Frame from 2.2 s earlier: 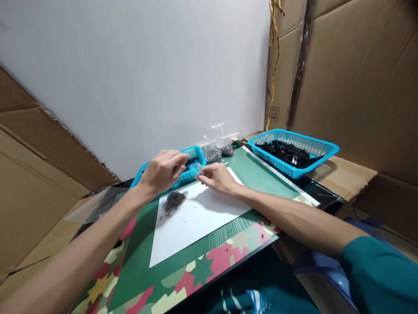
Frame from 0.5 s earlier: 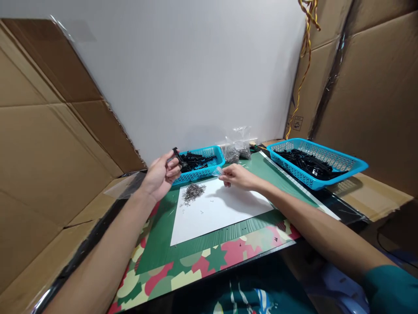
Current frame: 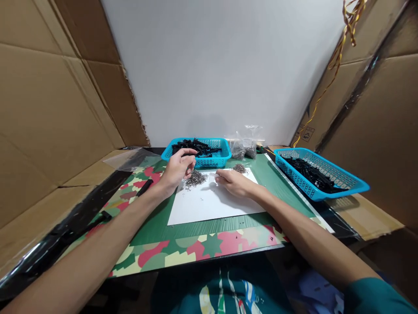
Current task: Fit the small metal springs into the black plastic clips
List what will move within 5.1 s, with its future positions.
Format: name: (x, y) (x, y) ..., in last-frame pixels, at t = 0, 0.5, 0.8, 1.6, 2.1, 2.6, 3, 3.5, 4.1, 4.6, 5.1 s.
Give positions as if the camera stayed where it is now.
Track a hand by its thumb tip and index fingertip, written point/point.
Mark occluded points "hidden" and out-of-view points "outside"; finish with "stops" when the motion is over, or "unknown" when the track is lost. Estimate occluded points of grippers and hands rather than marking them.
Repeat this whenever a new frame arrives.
small clear plastic tool: (216, 181) (214, 185) (215, 185) (220, 182) (216, 190) (216, 191) (225, 166) (224, 167) (226, 167) (229, 166) (229, 176)
black plastic clip: (185, 157) (188, 159) (189, 166) (197, 163) (199, 166) (200, 167) (207, 173) (206, 172) (210, 172) stops
left hand: (197, 158)/(196, 154) (198, 152)/(200, 157) (195, 150)/(195, 165) (207, 162)/(202, 173) (211, 167)/(205, 176) (211, 168)/(208, 176) (220, 176)/(213, 182) (220, 175)/(216, 180) (218, 175)/(212, 180) (213, 166)/(217, 170) (216, 166)/(220, 167)
right hand: (218, 179)/(223, 183) (212, 192)/(215, 192) (213, 192)/(217, 193) (216, 189)/(222, 190) (221, 191)/(219, 192) (222, 189)/(217, 189) (219, 170)/(224, 177) (217, 172)/(222, 179) (215, 175)/(216, 175) (215, 175)/(221, 178) (215, 179)/(218, 183)

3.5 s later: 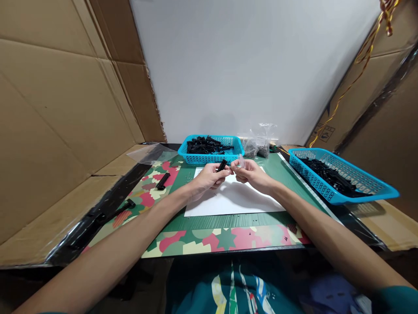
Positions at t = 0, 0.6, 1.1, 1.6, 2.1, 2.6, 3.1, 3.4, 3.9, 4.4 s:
small clear plastic tool: (239, 162) (241, 162) (244, 162) (243, 171) (240, 173) (241, 175) (240, 175) (239, 179) (243, 171) (236, 170)
black plastic clip: (221, 166) (225, 167) (225, 166) (226, 165) (226, 169) (230, 168) (226, 169) (229, 172) (229, 167) (226, 171)
left hand: (235, 170)/(230, 175) (233, 170)/(227, 174) (228, 161)/(231, 165) (231, 160)/(235, 162) (234, 163)/(233, 170) (235, 166)/(236, 171) (233, 163)/(230, 173) (235, 166)/(235, 174) (226, 155)/(235, 160) (231, 174)/(229, 172)
right hand: (232, 167)/(237, 173) (231, 170)/(231, 169) (231, 169)/(236, 173) (230, 173)/(232, 177) (230, 177)/(233, 183) (228, 178)/(234, 184) (233, 175)/(227, 175) (243, 175)/(227, 178) (245, 171)/(232, 170) (238, 173)/(238, 177)

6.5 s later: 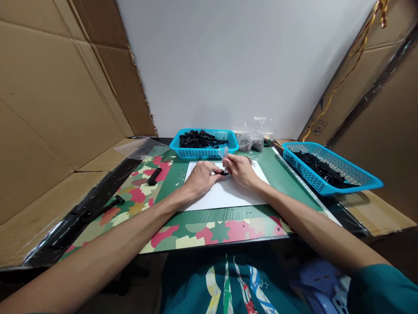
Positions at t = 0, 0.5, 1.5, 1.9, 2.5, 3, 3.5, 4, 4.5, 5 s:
small clear plastic tool: (225, 154) (230, 149) (211, 180) (231, 169) (247, 158) (245, 161) (246, 162) (245, 163) (248, 157) (249, 160)
black plastic clip: (222, 173) (224, 171) (206, 153) (210, 156) (219, 161) (220, 163) (221, 163) stops
left hand: (224, 175)/(226, 178) (224, 173)/(225, 174) (206, 152)/(204, 150) (213, 160)/(215, 160) (219, 162)/(221, 164) (219, 163)/(222, 165) (221, 164)/(223, 165) (222, 165)/(225, 167) stops
right hand: (225, 159)/(228, 169) (229, 152)/(230, 163) (211, 185)/(216, 186) (233, 171)/(239, 172) (245, 164)/(252, 166) (246, 168)/(255, 166) (248, 170)/(252, 170) (249, 169)/(255, 169) (250, 163)/(255, 165) (250, 168)/(255, 168)

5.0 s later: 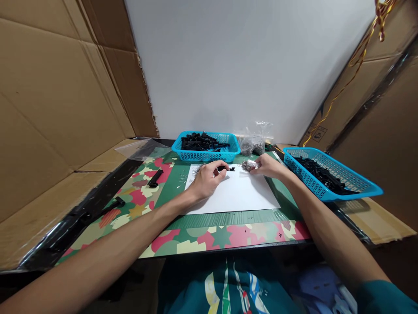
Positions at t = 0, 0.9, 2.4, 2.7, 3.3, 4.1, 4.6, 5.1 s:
small clear plastic tool: (251, 164) (244, 163) (244, 161) (241, 165) (239, 166) (245, 158) (243, 168) (241, 160)
black plastic clip: (226, 168) (229, 165) (231, 177) (232, 178) (232, 178) (232, 177) (229, 174) (228, 167)
left hand: (227, 170)/(229, 171) (232, 171)/(234, 171) (234, 180)/(237, 176) (234, 182)/(237, 177) (234, 182)/(239, 178) (235, 181)/(237, 175) (233, 177)/(236, 175) (231, 175)/(233, 176)
right hand: (252, 172)/(257, 172) (237, 172)/(244, 175) (243, 172)/(250, 172) (244, 175)/(251, 173) (242, 174)/(248, 174) (243, 165)/(251, 169) (244, 177)/(244, 178) (237, 171)/(241, 174)

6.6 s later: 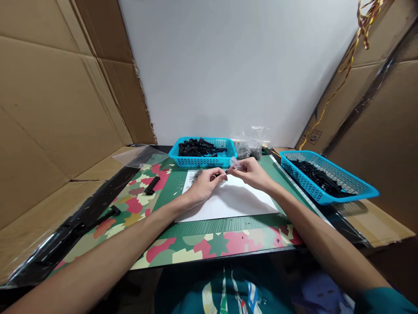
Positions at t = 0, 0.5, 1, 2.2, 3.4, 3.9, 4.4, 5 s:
small clear plastic tool: (234, 163) (245, 158) (238, 167) (236, 173) (242, 157) (241, 160) stops
black plastic clip: (221, 175) (229, 177) (230, 182) stops
left hand: (228, 173)/(226, 181) (227, 176)/(229, 172) (232, 182)/(226, 193) stops
right hand: (228, 170)/(237, 178) (241, 168)/(247, 172) (239, 178)/(247, 178) (237, 178)/(245, 179) (235, 161)/(242, 172) (233, 164)/(238, 175) (233, 168)/(239, 176) (233, 170)/(240, 177)

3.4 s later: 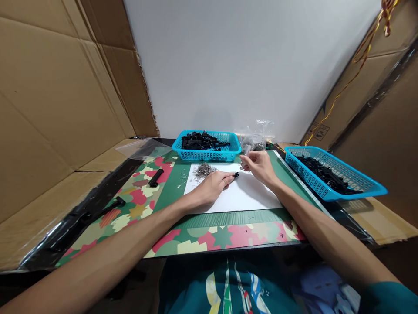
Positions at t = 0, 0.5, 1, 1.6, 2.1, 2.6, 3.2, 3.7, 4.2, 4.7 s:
small clear plastic tool: (246, 151) (245, 154) (244, 156) (243, 158) (248, 150) (236, 151) (238, 152) (240, 152) (237, 153) (214, 179)
black plastic clip: (233, 175) (235, 175) (235, 176) (235, 176) (234, 158) hidden hidden hidden hidden hidden
black plastic clip: hidden hidden hidden hidden hidden hidden hidden hidden (224, 127) (206, 140)
left hand: (236, 176)/(232, 188) (236, 177)/(230, 187) (234, 177)/(228, 188) (234, 178)/(230, 189) (234, 164)/(237, 157) (326, 169)/(331, 164) (285, 141)/(283, 145) (219, 145)/(218, 144) (223, 128)/(220, 133) (213, 143)/(211, 140)
right hand: (239, 155)/(246, 166) (237, 158)/(242, 169) (237, 162)/(242, 170) (237, 164)/(243, 172) (239, 154)/(240, 162) (224, 153)/(232, 162) unknown

